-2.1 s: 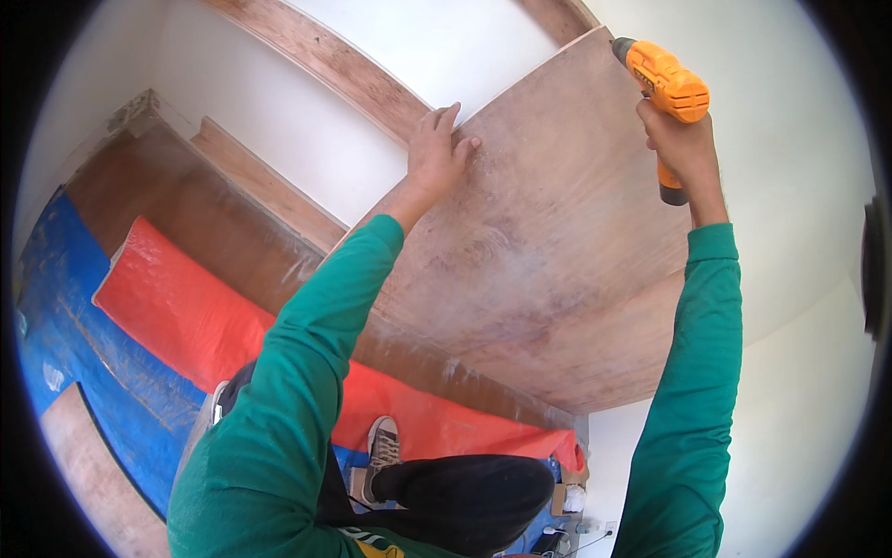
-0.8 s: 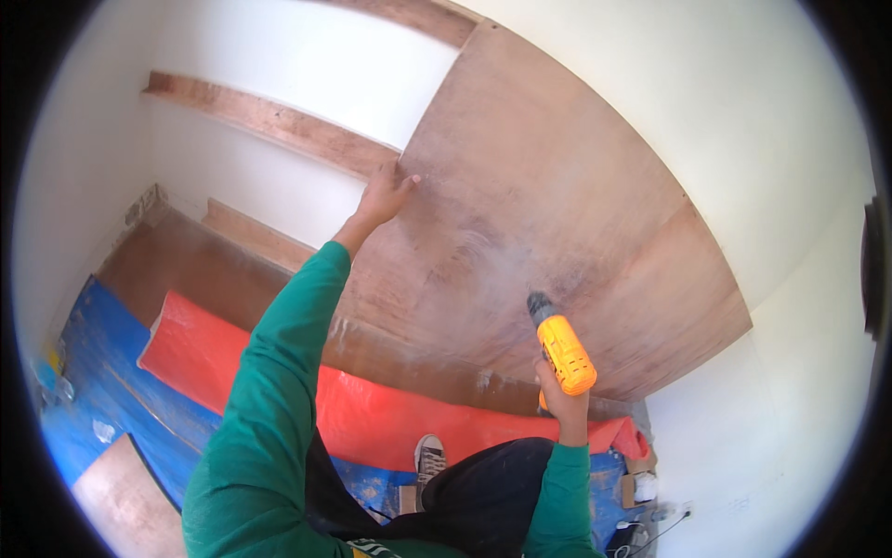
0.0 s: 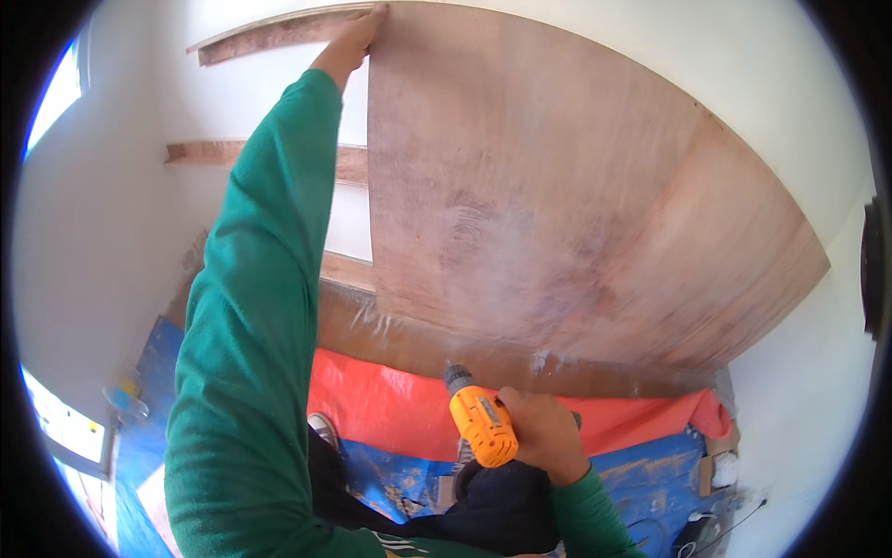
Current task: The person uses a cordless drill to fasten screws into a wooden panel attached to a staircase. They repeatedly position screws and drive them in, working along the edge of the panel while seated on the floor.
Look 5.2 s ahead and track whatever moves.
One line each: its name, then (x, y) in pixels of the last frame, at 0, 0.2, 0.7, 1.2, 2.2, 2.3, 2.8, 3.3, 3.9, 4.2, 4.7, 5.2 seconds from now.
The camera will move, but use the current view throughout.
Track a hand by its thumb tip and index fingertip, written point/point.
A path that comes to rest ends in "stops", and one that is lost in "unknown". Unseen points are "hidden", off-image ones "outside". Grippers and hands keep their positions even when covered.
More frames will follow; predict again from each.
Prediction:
orange cordless drill: (481, 423) (491, 410) (428, 387) (355, 387) (356, 447) (352, 447) (357, 462) (368, 489) (344, 501) (361, 487) (373, 481) (372, 479)
dark screw: hidden hidden hidden hidden hidden hidden hidden (477, 436) (408, 460) (389, 427) (362, 378) (343, 336)
left hand: (383, 7)/(378, 13) (378, 78)/(361, 67) (440, 294)/(474, 318) (393, 356)/(392, 343) (418, 448)/(422, 412) (415, 448)/(420, 411) (421, 454)/(429, 422) (422, 476)/(447, 434) (399, 485)/(419, 459) (393, 450)/(405, 422) (351, 349)/(367, 345) (335, 347)/(345, 338)
right hand: (484, 429)/(500, 407) (491, 417)/(511, 399) (460, 394)/(476, 366) (580, 548)/(585, 544) (561, 550)/(578, 544) (564, 549)/(571, 548) (591, 540)/(589, 537) (471, 458)/(485, 452) (409, 471)/(430, 463) (388, 502)/(408, 469) (393, 501)/(407, 469) (400, 496)/(409, 472)

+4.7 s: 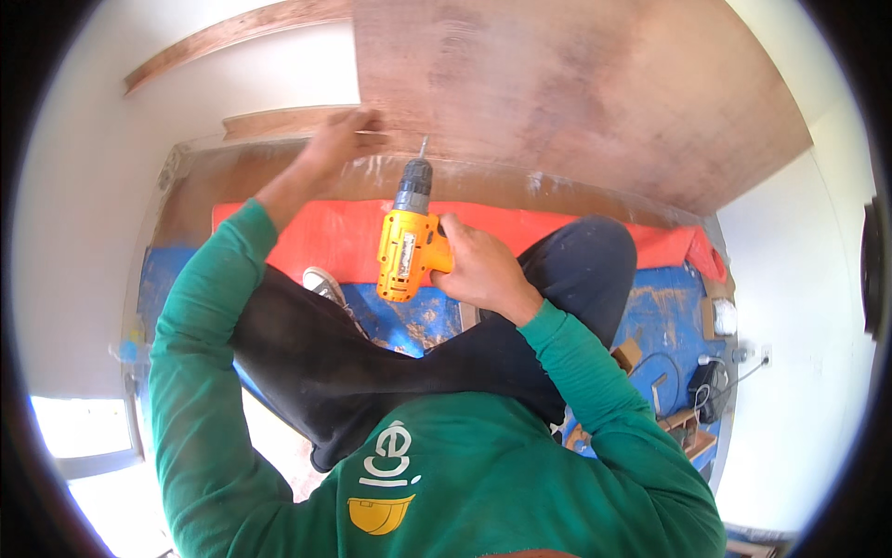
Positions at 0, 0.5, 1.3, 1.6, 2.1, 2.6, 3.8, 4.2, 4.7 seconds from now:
orange cordless drill: (407, 251) (404, 255) (403, 260) (404, 261) (406, 259) (407, 261) (393, 203) (385, 193) (385, 197)
dark screw: (378, 147) (352, 127) (403, 137) (402, 139) (401, 127) (403, 125) (380, 145) stops
left hand: (370, 110)/(381, 115) (344, 138)/(352, 134) (394, 130)/(395, 143) (399, 131)/(401, 143) (396, 132)/(407, 143) (400, 130)/(406, 142) (385, 151)/(392, 157) stops
right hand: (432, 274)/(442, 226) (436, 272)/(442, 237) (444, 268)/(441, 238) (446, 268)/(441, 238) (447, 267)/(446, 237) (442, 271)/(445, 237) (412, 208)/(412, 188) (397, 201)/(398, 184) (400, 202)/(400, 186)

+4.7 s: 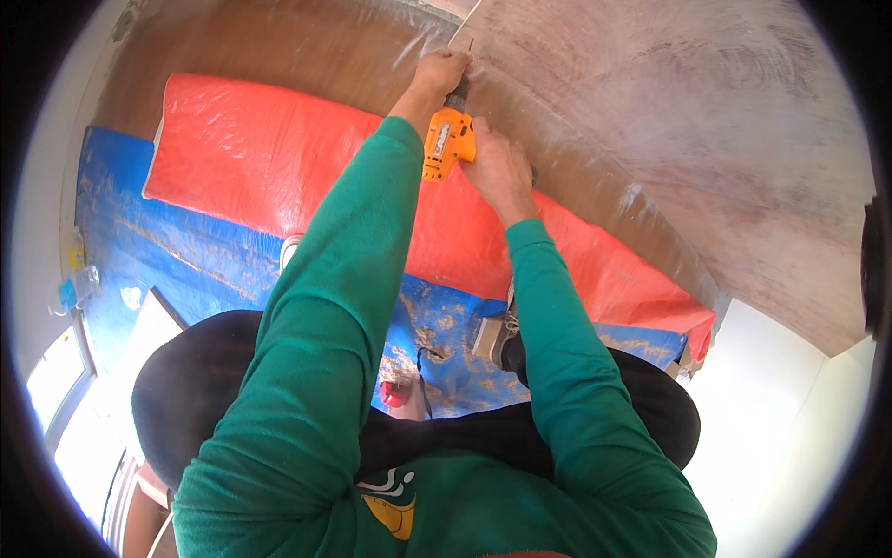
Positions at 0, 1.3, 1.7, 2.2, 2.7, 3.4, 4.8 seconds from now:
orange cordless drill: (446, 141) (435, 134) (440, 120) (442, 109) (446, 160) (441, 155) (428, 159)
dark screw: (470, 45) (469, 40) (469, 40) (469, 40) (469, 40) (423, 62) (443, 64)
left hand: (470, 56)/(470, 64) (455, 44)/(448, 60) (459, 109)/(430, 117) (465, 92)/(432, 96) (407, 65)/(391, 65) (418, 64)/(423, 57) (435, 52)/(444, 60)
right hand: (465, 159)/(477, 134) (458, 151)/(470, 125) (456, 149)/(468, 123) (455, 137)/(472, 113) (456, 178)/(475, 161) (450, 178)/(469, 157) (445, 178)/(458, 150)

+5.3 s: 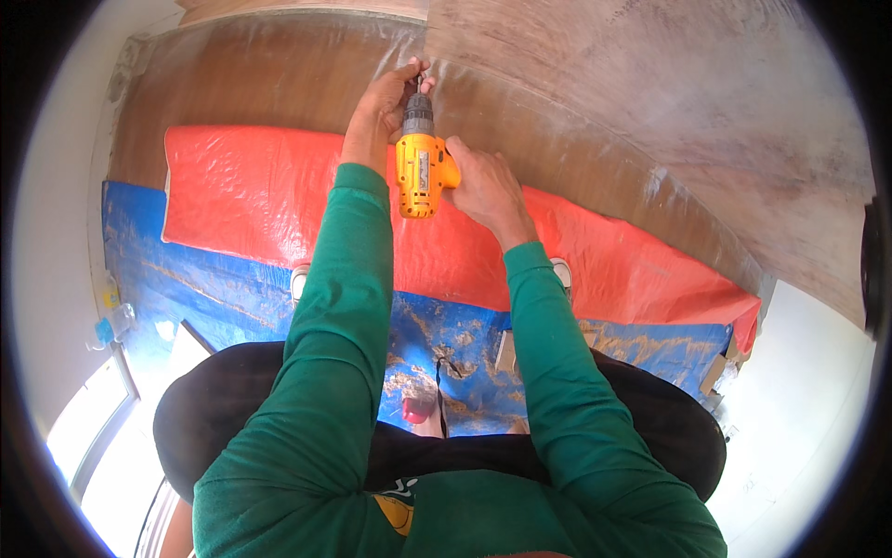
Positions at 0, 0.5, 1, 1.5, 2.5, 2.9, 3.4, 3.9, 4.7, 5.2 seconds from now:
orange cordless drill: (422, 172) (424, 157) (423, 150) (423, 148) (423, 148) (423, 148) (420, 147) stops
dark screw: (420, 70) (436, 49) (434, 38) stops
left hand: (416, 58)/(428, 66) (432, 51)/(444, 63) (434, 47)/(444, 53) (435, 46)/(447, 52) (436, 44)/(443, 50) (437, 44)/(442, 49) (435, 44)/(445, 57) stops
right hand: (444, 187)/(453, 157) (449, 171)/(458, 144) (446, 164)/(454, 135) (447, 163)/(455, 132) (450, 162)/(455, 128) (449, 162)/(455, 129) (444, 161)/(454, 131) stops

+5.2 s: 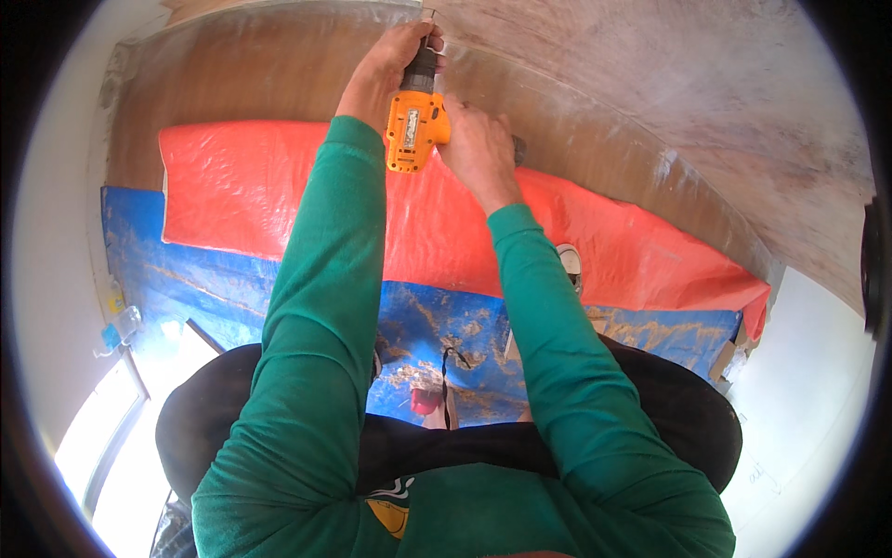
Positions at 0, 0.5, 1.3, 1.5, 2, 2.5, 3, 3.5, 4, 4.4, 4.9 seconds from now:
orange cordless drill: (414, 128) (418, 116) (420, 112) (418, 111) (419, 108) (420, 103) (424, 93) (433, 140) (432, 109) (433, 96) (429, 98)
left hand: (427, 19)/(438, 36) (410, 105)/(407, 116) (412, 99)/(406, 108) (411, 98)/(406, 107) (412, 96)/(403, 104) (414, 90)/(408, 101) (416, 78)/(410, 92) (420, 115)/(426, 124) (415, 84)/(432, 98) (415, 67)/(426, 82) (410, 70)/(426, 84)
right hand: (443, 140)/(450, 111) (441, 138)/(451, 111) (442, 135)/(454, 110) (444, 136)/(455, 110) (443, 131)/(454, 106) (443, 127)/(454, 97) (448, 119)/(452, 84) (463, 152)/(465, 126) (461, 123)/(465, 98) (466, 105)/(463, 82) (458, 110)/(460, 86)

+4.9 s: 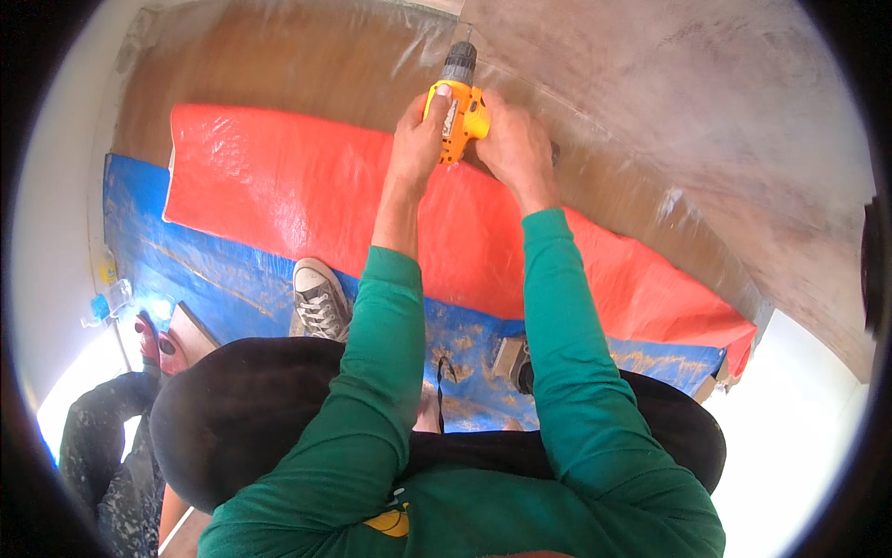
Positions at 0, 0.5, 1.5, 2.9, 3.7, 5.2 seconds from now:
orange cordless drill: (456, 117) (459, 115) (457, 112) (440, 109) (397, 249) (687, 430)
left hand: (442, 88)/(455, 102) (445, 86)/(457, 99) (441, 82)/(458, 95) (429, 85)/(446, 102) (354, 164)/(381, 120) (766, 447)/(755, 428)
right hand: (483, 132)/(487, 109) (489, 128)/(489, 103) (487, 129)/(487, 102) (474, 125)/(475, 97) (419, 266)/(423, 229) (696, 405)/(726, 385)

